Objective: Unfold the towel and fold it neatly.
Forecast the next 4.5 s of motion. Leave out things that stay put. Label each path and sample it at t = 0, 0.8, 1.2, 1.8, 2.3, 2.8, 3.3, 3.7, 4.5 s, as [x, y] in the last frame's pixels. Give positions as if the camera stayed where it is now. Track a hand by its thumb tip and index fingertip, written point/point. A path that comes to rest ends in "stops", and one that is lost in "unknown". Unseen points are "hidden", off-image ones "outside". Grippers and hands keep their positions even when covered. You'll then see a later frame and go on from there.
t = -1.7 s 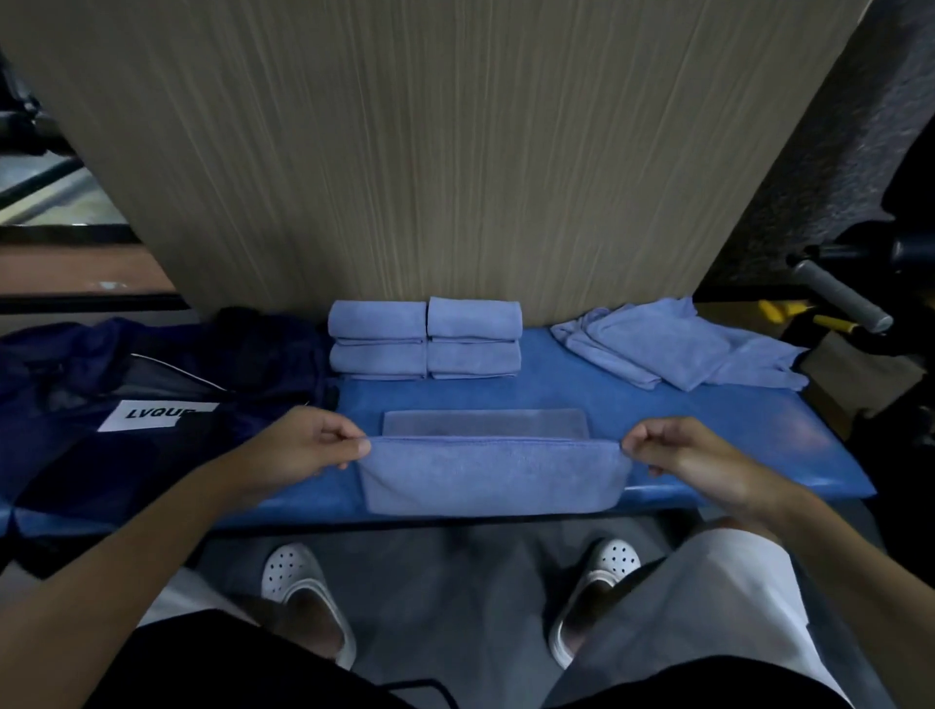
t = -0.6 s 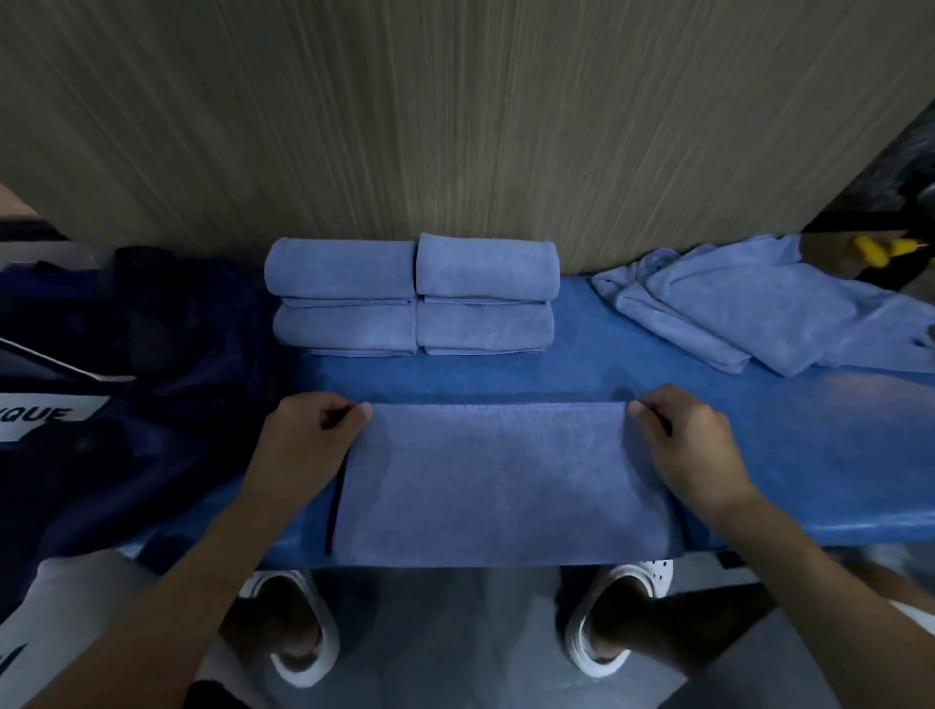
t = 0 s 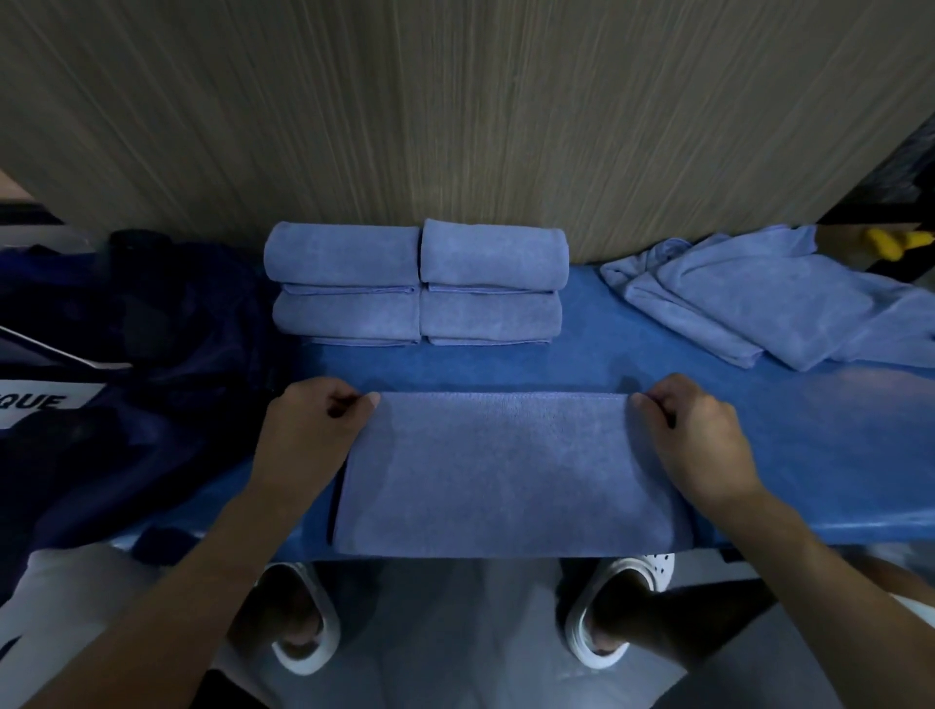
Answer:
blue microfiber towel: [507, 472] [507, 473] [492, 447] [503, 449] [510, 450] [488, 449] [498, 451] [491, 468] [456, 498]
left hand: [372, 396]/[364, 415] [449, 473]/[447, 410] [448, 429]/[444, 364] [459, 449]/[462, 385] [494, 456]/[493, 394] [446, 440]/[434, 378] [448, 450]/[444, 384] [460, 478]/[457, 428] [437, 473]/[434, 434]
right hand: [638, 393]/[652, 411] [578, 467]/[580, 423] [555, 430]/[557, 379] [571, 426]/[573, 376] [570, 429]/[573, 380] [513, 449]/[515, 400] [555, 441]/[561, 388] [554, 464]/[566, 444] [487, 465]/[479, 408]

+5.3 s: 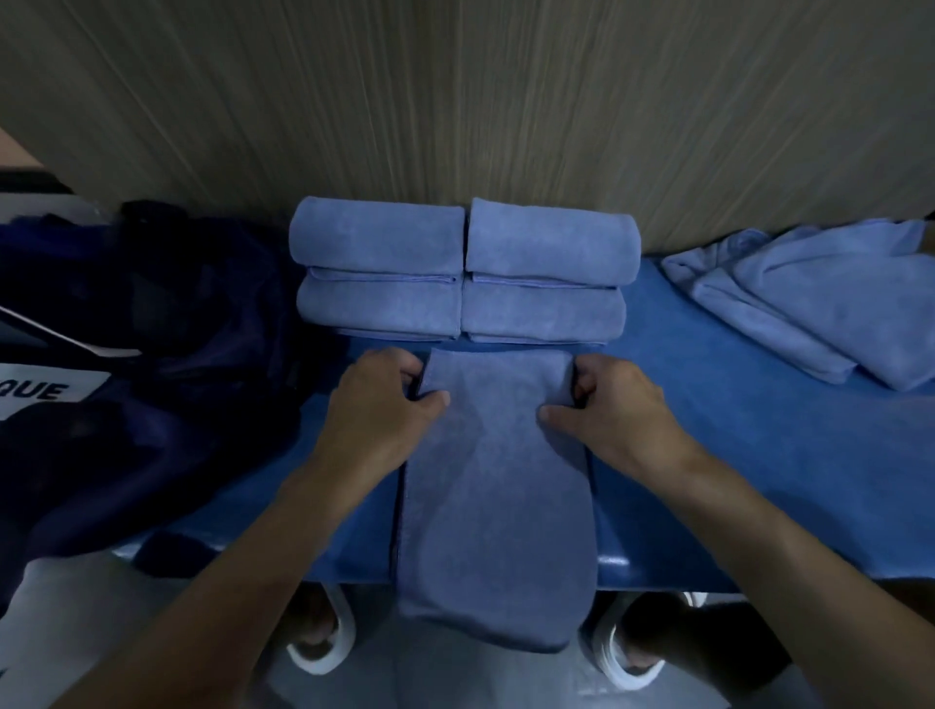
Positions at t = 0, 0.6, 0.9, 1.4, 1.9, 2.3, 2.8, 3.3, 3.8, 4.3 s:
blue microfiber towel: [498, 490] [503, 486] [505, 498] [505, 509] [505, 513] [506, 511] [505, 507] [507, 507] [513, 496] [515, 493]
left hand: [446, 392]/[434, 385] [436, 373]/[445, 367] [436, 402]/[435, 398] [415, 431]/[434, 428] [421, 435]/[432, 440] [458, 444]/[432, 427] [448, 455]/[436, 407] [450, 459]/[451, 398] [436, 426]/[444, 417] [390, 440]/[445, 430]
right hand: [538, 410]/[580, 403] [570, 386]/[573, 373] [574, 414]/[568, 409] [579, 443]/[567, 431] [574, 466]/[579, 450] [563, 449]/[584, 446] [555, 468]/[580, 425] [564, 482]/[569, 430] [590, 430]/[588, 410] [621, 433]/[582, 422]

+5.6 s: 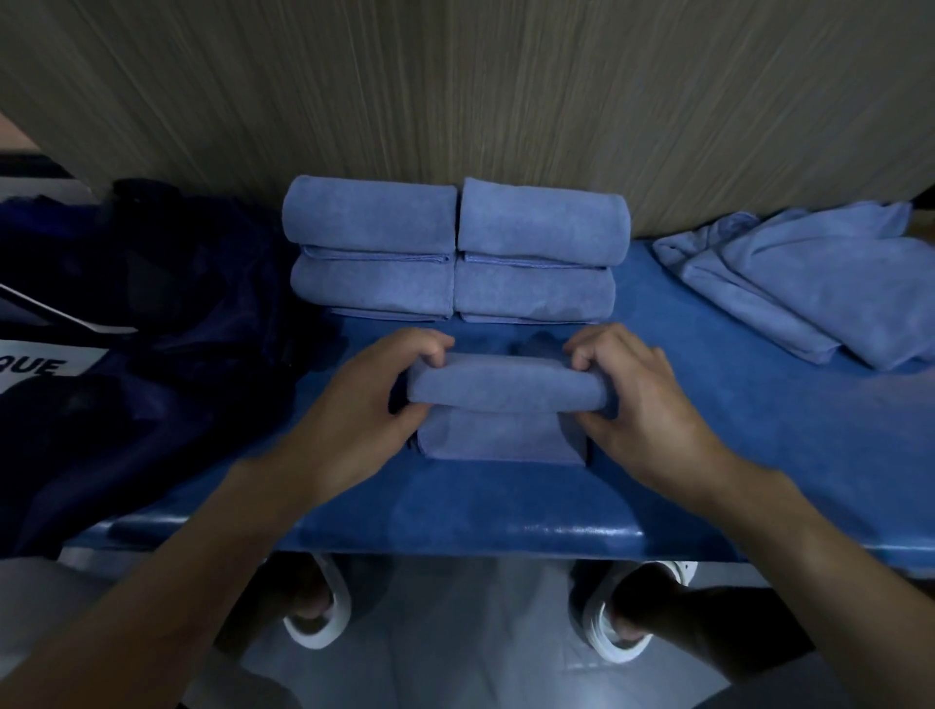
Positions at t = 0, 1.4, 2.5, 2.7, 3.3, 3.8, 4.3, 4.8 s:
blue microfiber towel: [505, 402] [409, 381] [351, 357] stops
blue microfiber towel: [844, 281] [844, 281] [844, 281] [844, 281] [843, 275] [865, 235] [724, 384] [704, 375]
left hand: [429, 395]/[442, 376] [409, 461]/[414, 397] [629, 294]/[611, 288] [770, 271]/[750, 266] [766, 233]/[757, 239] [921, 36]/outside [636, 340]/[651, 338] [580, 363]/[572, 375]
right hand: [577, 405]/[578, 378] [467, 394]/[506, 359] [678, 322]/[675, 332] [827, 332]/[821, 348] [913, 343]/outside outside outside [767, 444]/[815, 471]

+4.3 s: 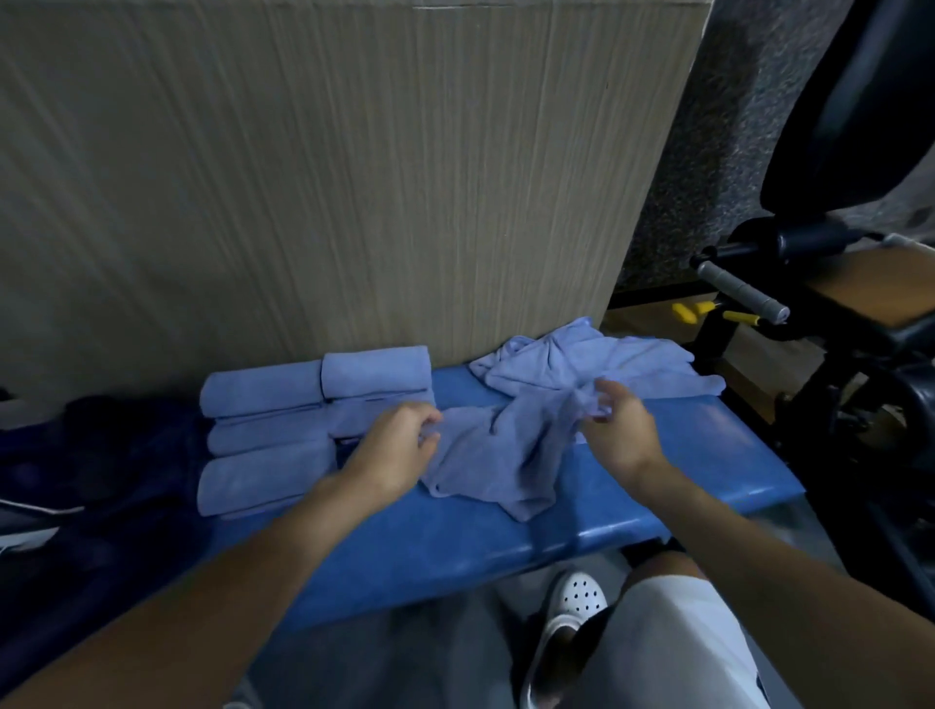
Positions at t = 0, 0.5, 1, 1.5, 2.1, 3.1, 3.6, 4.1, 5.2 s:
blue microfiber towel: [508, 446] [505, 443] [495, 404] [464, 491] [459, 482] [433, 375] [437, 394] [434, 377] [478, 393]
left hand: [431, 430]/[441, 427] [421, 455]/[414, 464] [395, 363]/[392, 380] [373, 455]/[367, 466] [351, 433]/[348, 461] [232, 258]/[230, 259] [235, 279]/[253, 240] [233, 263]/[238, 237] [291, 279]/[290, 280]
right hand: [590, 412]/[590, 396] [540, 477]/[558, 485] [590, 376]/[596, 391] [554, 454]/[574, 426] [568, 431]/[584, 446] [611, 243]/[636, 280] [615, 295]/[608, 258] [637, 273]/[627, 286] [674, 255]/[669, 269]

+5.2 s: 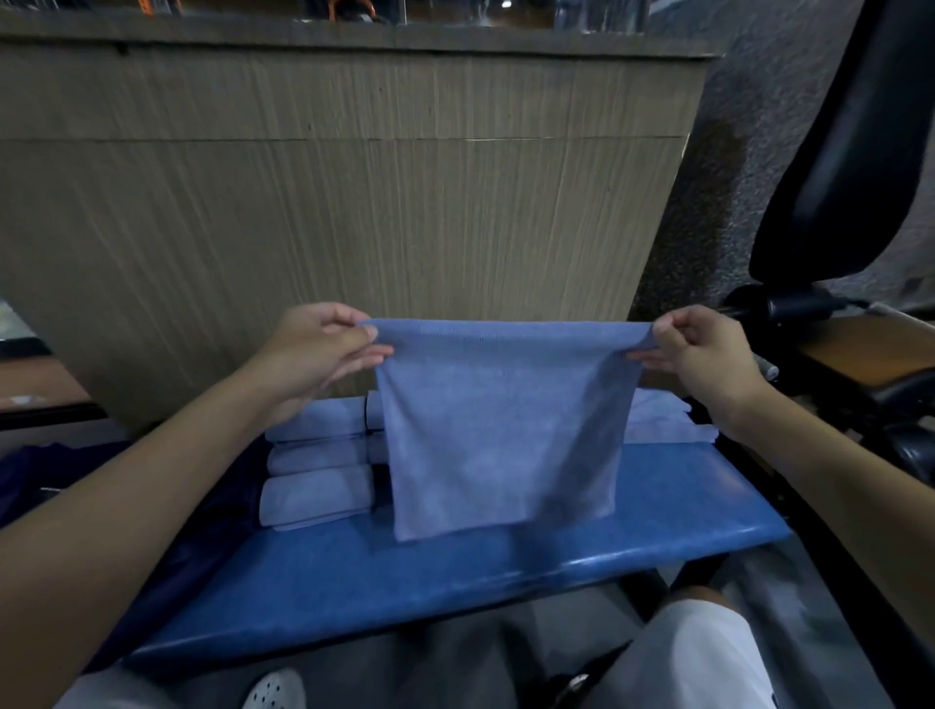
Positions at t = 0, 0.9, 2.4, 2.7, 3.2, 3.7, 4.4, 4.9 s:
blue microfiber towel: [507, 424] [486, 550] [493, 537] [493, 538] [498, 538] [505, 538] [511, 499] [507, 422]
left hand: [372, 332]/[372, 333] [396, 533]/[382, 555] [423, 498]/[421, 490] [422, 501]/[419, 497] [425, 496]/[423, 487] [438, 478]/[435, 476] [409, 420]/[410, 422] [361, 337]/[356, 333]
right hand: [658, 324]/[654, 335] [596, 539]/[594, 544] [571, 482]/[561, 466] [565, 480]/[561, 472] [590, 476]/[574, 469] [601, 480]/[590, 474] [632, 414]/[628, 422] [682, 340]/[677, 349]

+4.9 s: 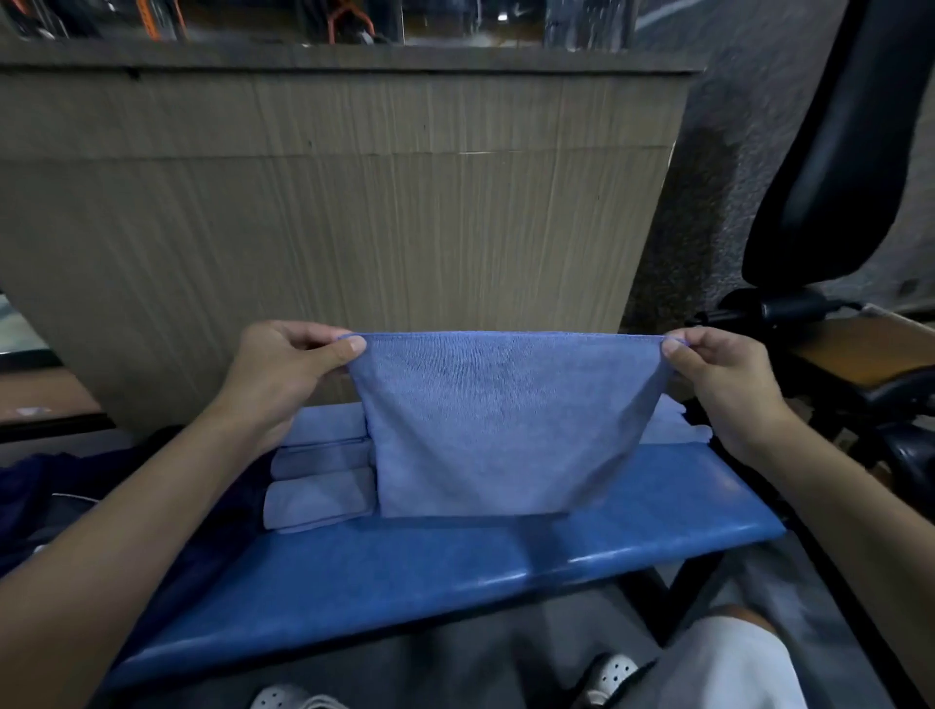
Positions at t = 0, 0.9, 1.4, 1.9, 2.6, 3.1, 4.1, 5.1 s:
blue microfiber towel: [501, 421] [503, 405] [497, 422] [508, 416] [527, 394] [521, 542] [512, 524] [512, 520]
left hand: [361, 342]/[356, 338] [356, 317]/[362, 318] [353, 306]/[359, 308] [362, 337]/[362, 338] [390, 322]/[393, 323] [399, 557]/[401, 553] [420, 473]/[420, 485] [430, 475]/[429, 467]
right hand: [667, 341]/[662, 350] [659, 312]/[658, 318] [658, 309]/[647, 313] [670, 323]/[663, 332] [680, 321]/[676, 330] [664, 564]/[667, 573] [601, 481]/[602, 486] [591, 468]/[604, 457]

